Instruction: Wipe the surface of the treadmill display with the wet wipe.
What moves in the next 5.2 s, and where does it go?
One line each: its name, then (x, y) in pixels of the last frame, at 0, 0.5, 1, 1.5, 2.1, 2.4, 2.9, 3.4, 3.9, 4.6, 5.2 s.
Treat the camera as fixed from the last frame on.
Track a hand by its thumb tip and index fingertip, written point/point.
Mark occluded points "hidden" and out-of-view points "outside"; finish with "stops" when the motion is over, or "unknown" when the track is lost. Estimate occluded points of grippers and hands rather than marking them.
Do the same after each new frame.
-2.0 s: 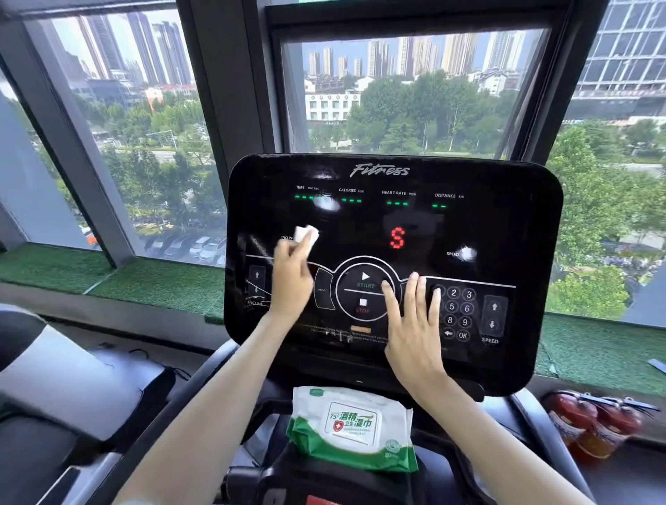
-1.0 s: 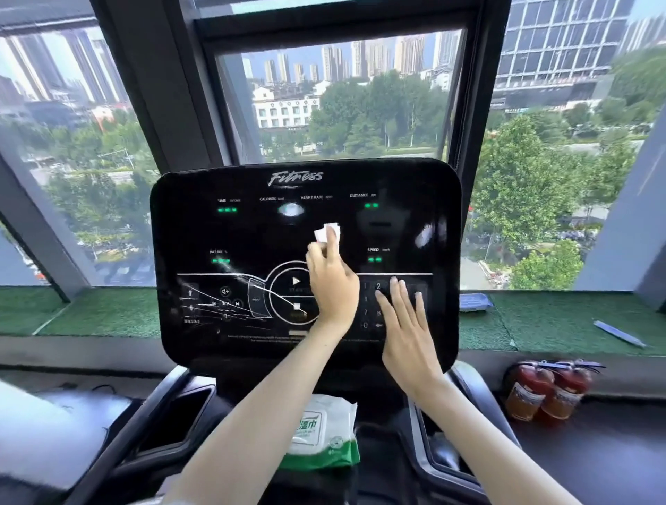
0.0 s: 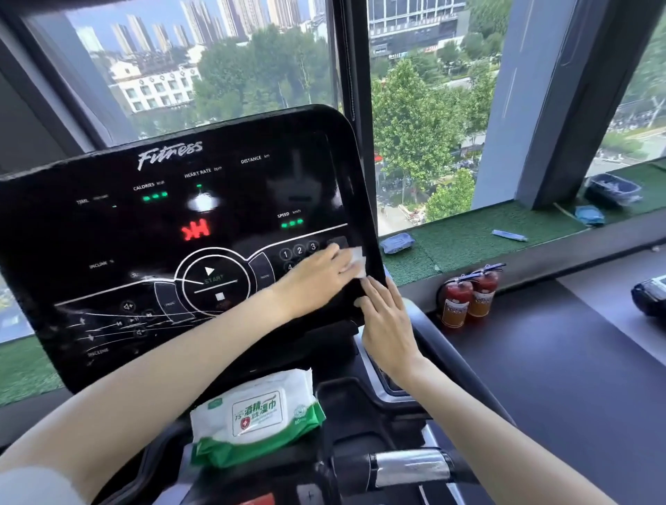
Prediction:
white wet wipe: (355, 261) (345, 250) (347, 286) (331, 271) (324, 272) (291, 253) (301, 270) (276, 256) (280, 319) (272, 304) (162, 327)
left hand: (323, 271)/(350, 258) (317, 267)/(341, 253) (319, 297)/(351, 282) (296, 284)/(330, 268) (288, 300)/(326, 270) (273, 291)/(299, 256) (269, 301)/(303, 270) (249, 288)/(281, 263) (245, 332)/(276, 316) (251, 339)/(271, 302) (155, 359)/(160, 325)
right hand: (376, 320)/(361, 312) (383, 327)/(370, 312) (379, 320)/(363, 307) (366, 330)/(361, 280) (362, 331)/(364, 283) (370, 341)/(364, 286) (334, 353)/(323, 319) (318, 374)/(324, 324) (317, 368)/(310, 321) (321, 370)/(307, 325) (271, 385)/(244, 344)

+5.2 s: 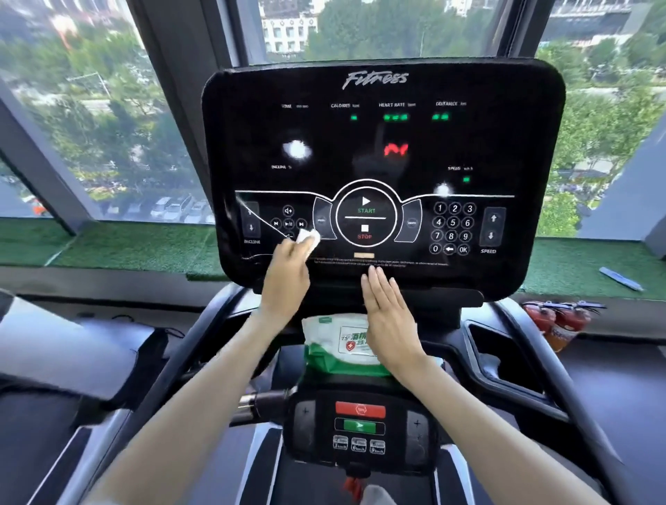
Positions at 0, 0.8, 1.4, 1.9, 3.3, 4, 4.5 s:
white wet wipe: (308, 238) (243, 219) (253, 203) (277, 197) (335, 187) (359, 171) (415, 231)
left hand: (296, 263)/(307, 235) (238, 234)/(247, 223) (249, 218)/(253, 207) (276, 217)/(284, 199) (337, 213)/(342, 179) (352, 201)/(368, 171) (380, 246)/(420, 231)
right hand: (386, 322)/(371, 277) (329, 325)/(311, 279) (323, 321)/(308, 273) (344, 304)/(330, 250) (408, 261)/(396, 211) (434, 278)/(425, 231) (447, 276)/(438, 233)

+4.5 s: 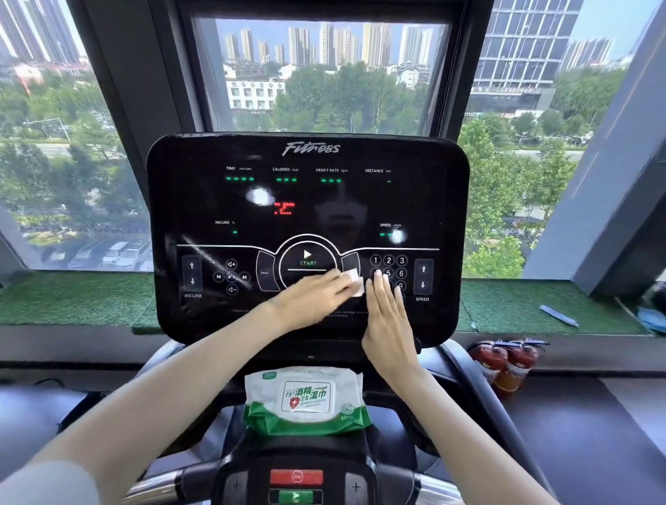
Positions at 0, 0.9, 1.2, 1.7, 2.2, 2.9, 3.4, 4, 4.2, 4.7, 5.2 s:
white wet wipe: (354, 282) (367, 230) (389, 265) (381, 227) (392, 277) (420, 281) (294, 232) (298, 188) (358, 194) (424, 261) hidden
left hand: (322, 297)/(358, 282) (346, 260)/(371, 234) (354, 281)/(390, 269) (361, 256)/(387, 229) (379, 274)/(403, 271) (429, 277)/(418, 276) (292, 234)/(293, 227) (302, 199)/(298, 192) (355, 206)/(354, 197) (394, 267)/(415, 258) (394, 318)/(394, 316)
right hand: (384, 325)/(376, 284) (414, 337)/(412, 289) (421, 346)/(419, 299) (428, 341)/(427, 294) (436, 322)/(426, 287) (420, 288)/(415, 285) (385, 295)/(372, 266) (403, 303)/(398, 265) (417, 310)/(412, 272) (425, 324)/(413, 302) (427, 333)/(412, 322)

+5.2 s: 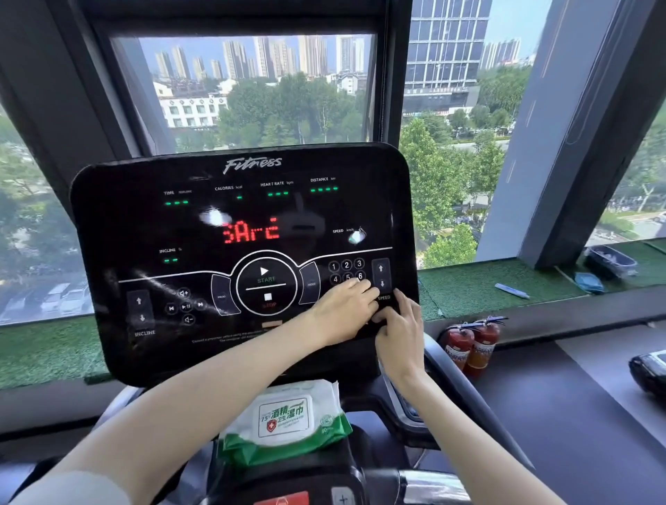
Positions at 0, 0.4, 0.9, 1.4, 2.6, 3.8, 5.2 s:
white wet wipe: hidden hidden hidden (148, 324) (150, 235) (213, 204) (316, 328)
left hand: (360, 321)/(360, 319) (297, 327)/(292, 332) (127, 353)/(133, 356) (141, 344)/(148, 326) (153, 247)/(149, 242) (212, 223)/(216, 204) (294, 326)/(313, 335)
right hand: (392, 330)/(377, 322) (344, 336)/(328, 328) (260, 349)/(241, 347) (254, 357)/(237, 358) (317, 316)/(299, 278) (368, 328)/(356, 308) (353, 335)/(343, 335)

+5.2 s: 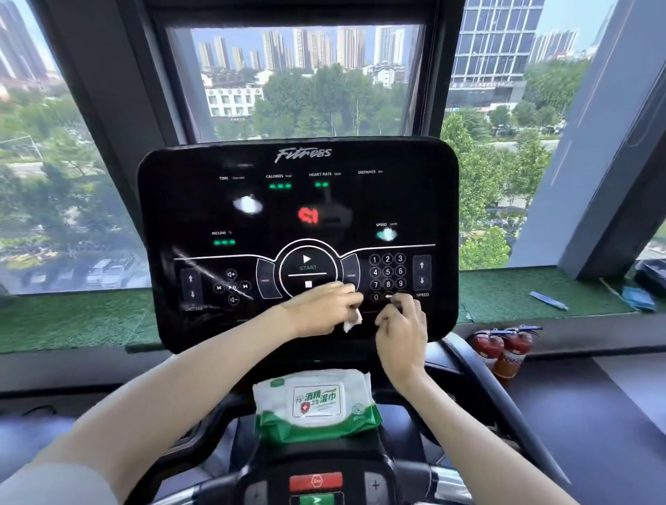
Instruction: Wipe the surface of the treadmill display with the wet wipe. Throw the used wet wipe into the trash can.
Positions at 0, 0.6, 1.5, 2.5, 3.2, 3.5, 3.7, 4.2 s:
white wet wipe: (353, 319) (283, 292) (344, 298) (525, 473) hidden hidden hidden hidden
left hand: (332, 314)/(350, 325) (248, 301)/(279, 294) (354, 300)/(351, 301) (485, 474)/(493, 466) unknown
right hand: (389, 329)/(380, 328) (322, 331)/(321, 293) (406, 309)/(393, 304) (549, 503)/(549, 498) unknown

